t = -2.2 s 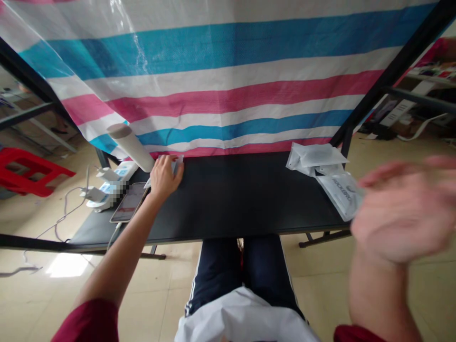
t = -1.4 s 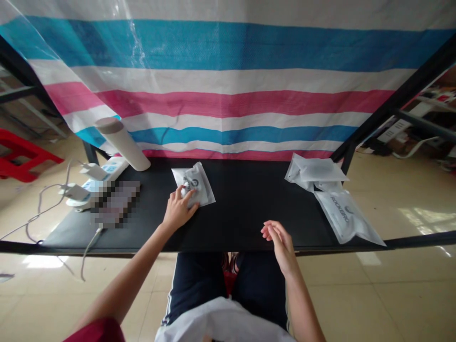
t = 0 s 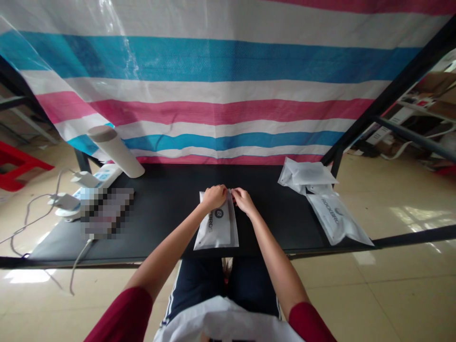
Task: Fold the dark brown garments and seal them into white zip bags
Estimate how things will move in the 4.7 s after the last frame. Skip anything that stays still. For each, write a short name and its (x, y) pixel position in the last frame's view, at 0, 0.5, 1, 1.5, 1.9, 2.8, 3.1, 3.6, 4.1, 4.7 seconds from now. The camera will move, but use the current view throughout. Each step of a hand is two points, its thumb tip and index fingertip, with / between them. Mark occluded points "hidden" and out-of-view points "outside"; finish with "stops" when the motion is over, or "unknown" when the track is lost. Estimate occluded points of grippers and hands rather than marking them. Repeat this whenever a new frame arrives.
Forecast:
white zip bag with logo: (217, 220) (216, 214) (221, 213) (223, 210) (223, 213) (211, 245) stops
dark brown garment: hidden hidden hidden (238, 211) (250, 209) (244, 208) (228, 214) (225, 219) (224, 218) (223, 216)
left hand: (226, 191)/(227, 193) (226, 186)/(225, 189) (231, 199)/(227, 186) (229, 216)/(218, 195) (233, 218)/(226, 199) (235, 227)/(233, 206) (213, 202)/(215, 202) (194, 199)/(191, 193) (213, 218)/(219, 203) (220, 184)/(220, 183)
right hand: (231, 191)/(230, 194) (231, 220)/(231, 225) (240, 228)/(238, 226) (230, 216)/(233, 209) (255, 209)/(256, 209) (250, 207)/(255, 204) (243, 211)/(248, 203) (254, 205)/(256, 198) (241, 216)/(245, 212) (249, 218)/(255, 222)

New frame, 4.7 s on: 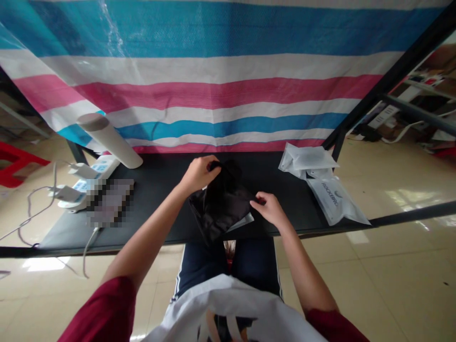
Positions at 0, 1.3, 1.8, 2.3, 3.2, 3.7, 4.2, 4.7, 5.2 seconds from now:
white zip bag with logo: (241, 221) hidden (251, 174) (259, 184) (256, 181) stops
dark brown garment: (224, 201) (237, 197) (220, 198) (217, 197) (220, 143) (221, 195) (219, 192) (220, 193) (222, 194)
left hand: (219, 169)/(220, 168) (213, 185)/(209, 177) (205, 210)/(199, 196) (197, 219)/(195, 201) (162, 120)/(164, 119) (181, 215)/(183, 210) (215, 207)/(204, 184) (207, 206)/(198, 187) (197, 202)/(192, 189)
right hand: (250, 202)/(256, 206) (243, 166)/(248, 162) (248, 188)/(254, 188) (256, 171)/(258, 176) (285, 120)/(282, 124) (273, 217)/(271, 214) (228, 200)/(239, 180) (238, 199)/(246, 183) (248, 195)/(250, 185)

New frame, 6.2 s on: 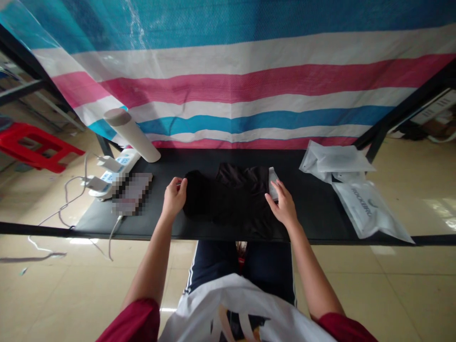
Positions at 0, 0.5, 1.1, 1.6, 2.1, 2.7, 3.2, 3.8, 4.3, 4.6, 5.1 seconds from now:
dark brown garment: (229, 197) (245, 197) (240, 203) (245, 213) (244, 196) (242, 195) (242, 193) (243, 189) stops
left hand: (188, 181)/(187, 187) (228, 200)/(228, 187) (224, 244)/(229, 218) (213, 241)/(225, 228) (219, 206)/(216, 212) (217, 204)/(211, 195) (218, 200)/(219, 199) (221, 190)/(214, 185) (220, 190)/(217, 187) (219, 191)/(218, 188) (217, 193)/(216, 191)
right hand: (267, 196)/(271, 182) (266, 196)/(268, 184) (261, 247)/(258, 222) (276, 242)/(264, 228) (269, 206)/(270, 210) (269, 201)/(273, 199) (272, 200)/(269, 198) (267, 192)/(272, 185) (266, 191)/(267, 189) stops

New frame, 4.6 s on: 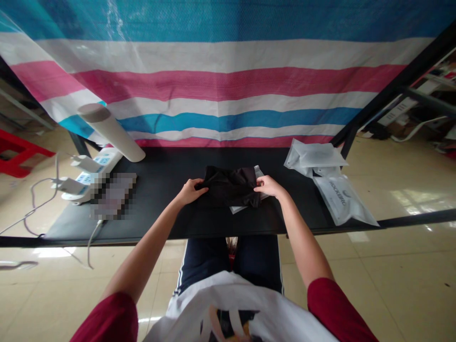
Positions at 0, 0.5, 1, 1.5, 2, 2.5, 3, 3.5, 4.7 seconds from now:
white zip bag with logo: (259, 182) (259, 182) (259, 182) (259, 182) (249, 184) (259, 183) (268, 180) stops
dark brown garment: (231, 186) (232, 186) (230, 193) (230, 194) (225, 194) (211, 191) (226, 195) (231, 197) (238, 196)
left hand: (208, 189)/(207, 186) (206, 191)/(205, 189) (196, 195)/(203, 196) (201, 192)/(205, 199) (207, 198)/(200, 192) (221, 215)/(211, 219) (237, 233)/(240, 210) (231, 239)/(239, 217) (231, 197)/(228, 188)
right hand: (255, 190)/(256, 189) (256, 189)/(256, 188) (260, 189)/(257, 191) (258, 186)/(256, 191) (251, 188)/(258, 190) (256, 185)/(264, 184) (250, 192)/(245, 183) (233, 221)/(229, 204) (233, 219)/(230, 207)

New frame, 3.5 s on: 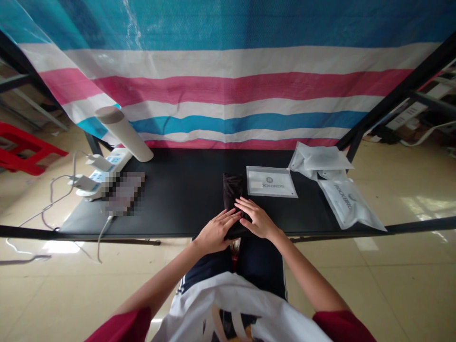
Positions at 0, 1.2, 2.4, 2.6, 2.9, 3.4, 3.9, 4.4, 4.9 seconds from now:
white zip bag with logo: (271, 181) (271, 181) (271, 181) (274, 183) (257, 217) (216, 202) (218, 194) (226, 198) (231, 201)
dark brown garment: (235, 198) (242, 197) (237, 193) (234, 196) (234, 183) (260, 189) (241, 208) (244, 200) hidden
left hand: (235, 239)/(243, 217) (236, 198)/(232, 189) (279, 225)/(277, 207) (274, 217)/(269, 200) (241, 219)/(243, 211) (234, 218)/(226, 208) (228, 198)/(227, 205) (241, 206)/(238, 213) (247, 204)/(244, 209)
right hand: (238, 221)/(233, 204) (238, 219)/(234, 207) (233, 194)/(237, 181) (230, 199)/(234, 191) (232, 186)/(232, 177) (264, 188)/(263, 186) (244, 203)/(243, 203) (242, 191)/(240, 191) (237, 201)/(235, 204)

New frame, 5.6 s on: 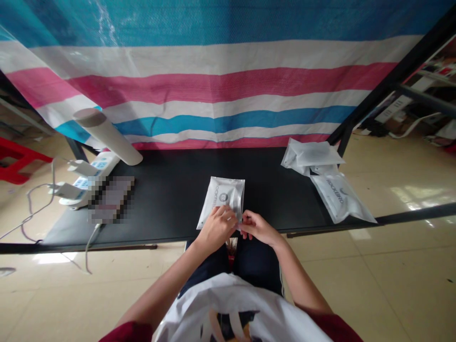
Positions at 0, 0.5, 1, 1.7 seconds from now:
white zip bag with logo: (222, 202) (223, 210) (229, 211) (335, 186)
left hand: (236, 225)/(236, 225) (240, 235)/(240, 238) (246, 238)/(248, 240) (218, 213)/(219, 215)
right hand: (237, 226)/(245, 224) (240, 220)/(254, 218) (240, 187)/(244, 185) (352, 195)/(355, 199)

